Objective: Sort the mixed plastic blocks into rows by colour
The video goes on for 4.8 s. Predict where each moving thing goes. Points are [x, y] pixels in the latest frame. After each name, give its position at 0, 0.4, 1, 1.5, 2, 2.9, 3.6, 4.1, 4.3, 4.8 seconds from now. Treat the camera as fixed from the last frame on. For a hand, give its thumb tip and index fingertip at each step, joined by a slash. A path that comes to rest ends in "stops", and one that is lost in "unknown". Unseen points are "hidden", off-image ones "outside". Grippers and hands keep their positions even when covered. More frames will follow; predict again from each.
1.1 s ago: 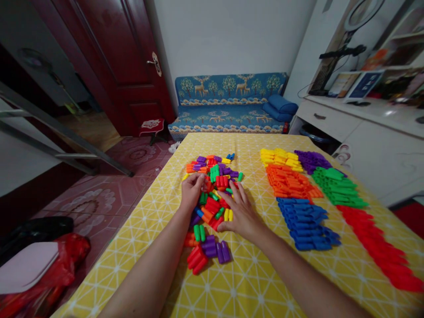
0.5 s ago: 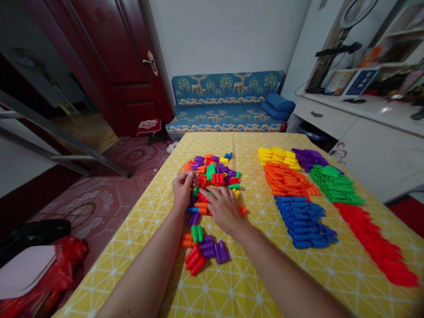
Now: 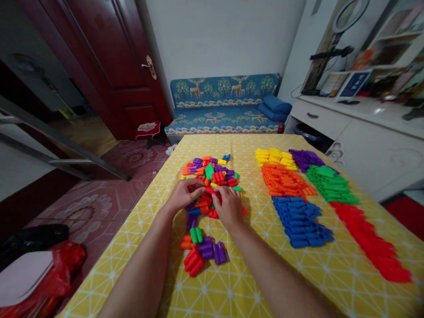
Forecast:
red block cluster: [218, 178] [220, 180] [224, 185] [285, 196] [372, 214] [365, 218] stops
small red block piece: hidden [206, 200] [212, 182] [213, 182] [212, 181] [214, 186] hidden hidden hidden hidden
red block cluster: hidden hidden hidden hidden hidden [218, 177] [218, 177] [216, 179] [216, 182] [225, 186]
green block cluster: [209, 170] [209, 170] [209, 170] [209, 170] [209, 170] [209, 170] [209, 170] [206, 172] [206, 181] [211, 185]
left hand: [205, 189]/[206, 188] [205, 205]/[210, 196] [220, 184]/[222, 182] [219, 184]/[221, 188] [218, 183]/[220, 187] [222, 189]/[224, 187] [206, 191]/[215, 183] [207, 180]/[207, 171] [209, 180]/[210, 172] [209, 181]/[207, 179]
right hand: [215, 194]/[214, 192] [224, 188]/[225, 182] [223, 191]/[225, 182] [282, 201]/[287, 187] [372, 218]/[368, 206] [222, 202]/[225, 188] [226, 190]/[226, 183] [219, 178]/[218, 173] [220, 182]/[219, 178] [229, 183]/[231, 181]

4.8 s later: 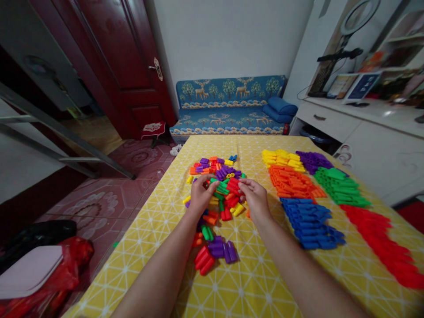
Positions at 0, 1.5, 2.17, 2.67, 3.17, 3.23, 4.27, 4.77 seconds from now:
red block cluster: [234, 186] [238, 226] [283, 212] [404, 237] hidden hidden hidden [396, 237]
green block cluster: [220, 185] [221, 185] [221, 185] [222, 186] [221, 184] [222, 185] [311, 173] [333, 162]
left hand: [217, 181]/[216, 179] [221, 185]/[217, 192] [220, 185]/[216, 190] [220, 184]/[215, 190] [219, 184]/[217, 190] [219, 185]/[218, 191] stops
right hand: [239, 183]/[240, 181] [237, 233]/[236, 220] [286, 221]/[286, 208] [404, 249]/[400, 231] [351, 212]/[345, 202] [331, 211]/[325, 201] [302, 178]/[308, 165] [332, 166]/[332, 161]

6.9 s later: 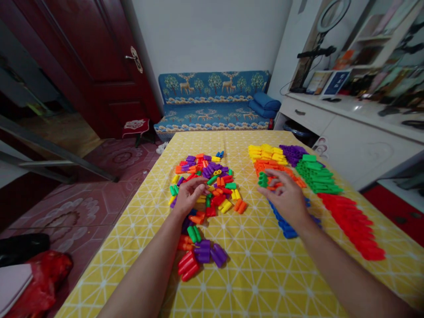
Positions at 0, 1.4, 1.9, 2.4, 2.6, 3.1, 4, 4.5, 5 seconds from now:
green block cluster: [264, 179] hidden [325, 167] stops
left hand: [206, 186]/[208, 181] [205, 184]/[209, 185] [205, 184]/[209, 184] [203, 182]/[208, 185] [193, 178]/[198, 184] [200, 167]/[201, 166] [228, 191]/[231, 184] [187, 173]/[191, 163] [213, 181]/[212, 168]

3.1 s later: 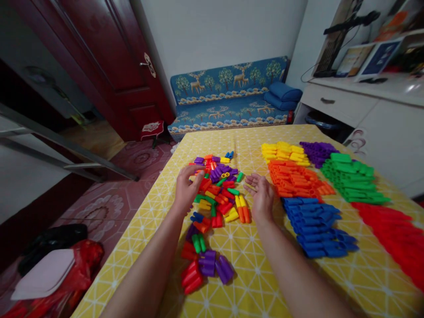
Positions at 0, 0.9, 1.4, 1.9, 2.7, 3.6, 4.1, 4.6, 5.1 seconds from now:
orange block cluster: hidden hidden hidden hidden hidden [217, 164] [231, 185] [227, 185] [231, 184]
left hand: [205, 171]/[206, 169] [236, 197]/[240, 188] [194, 176]/[198, 166] [219, 185]/[219, 171] [229, 197]/[228, 184] [218, 169]/[221, 165] [229, 188]/[234, 182] [225, 193]/[229, 184] [228, 197]/[234, 190]
right hand: [262, 175]/[251, 176] [252, 176]/[247, 169] [254, 177]/[243, 175] [235, 183]/[233, 176] [240, 180]/[238, 178] [248, 177]/[239, 179] [229, 189]/[230, 179] stops

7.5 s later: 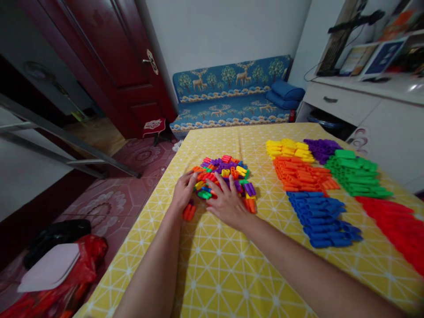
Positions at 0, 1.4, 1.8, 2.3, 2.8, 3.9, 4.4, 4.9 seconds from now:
red block cluster: [210, 178] [229, 171] [237, 182] [236, 183] [285, 186] [409, 214] hidden hidden
left hand: [197, 174]/[202, 174] [228, 171]/[223, 171] [237, 183]/[232, 179] [235, 184]/[236, 181] [229, 182]/[233, 178] [230, 181]/[235, 182] [225, 179]/[230, 178] [229, 197]/[231, 185]
right hand: [208, 208]/[206, 203] [235, 184]/[240, 169] [235, 186]/[234, 173] [238, 189]/[234, 178] [285, 196]/[293, 178] [396, 226]/[386, 204] [232, 197]/[237, 172] [234, 184]/[234, 180]

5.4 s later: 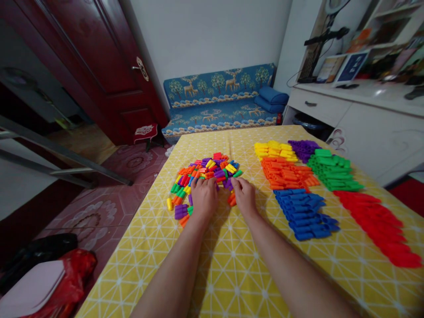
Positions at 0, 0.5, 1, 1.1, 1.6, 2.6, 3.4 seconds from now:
purple block cluster: [229, 185] [225, 182] [221, 178] [223, 179] [224, 181] [233, 181] [234, 181]
left hand: [215, 185]/[218, 181] [223, 182]/[218, 178] [220, 181]/[215, 176] [220, 181]/[215, 177] [223, 183]/[221, 180] [224, 186]/[226, 170] [214, 176]/[210, 169]
right hand: [232, 178]/[229, 183] [233, 178]/[229, 177] [233, 179]/[228, 176] [228, 181]/[227, 174] [223, 187]/[225, 175] [233, 183]/[235, 173] [226, 182]/[229, 176]

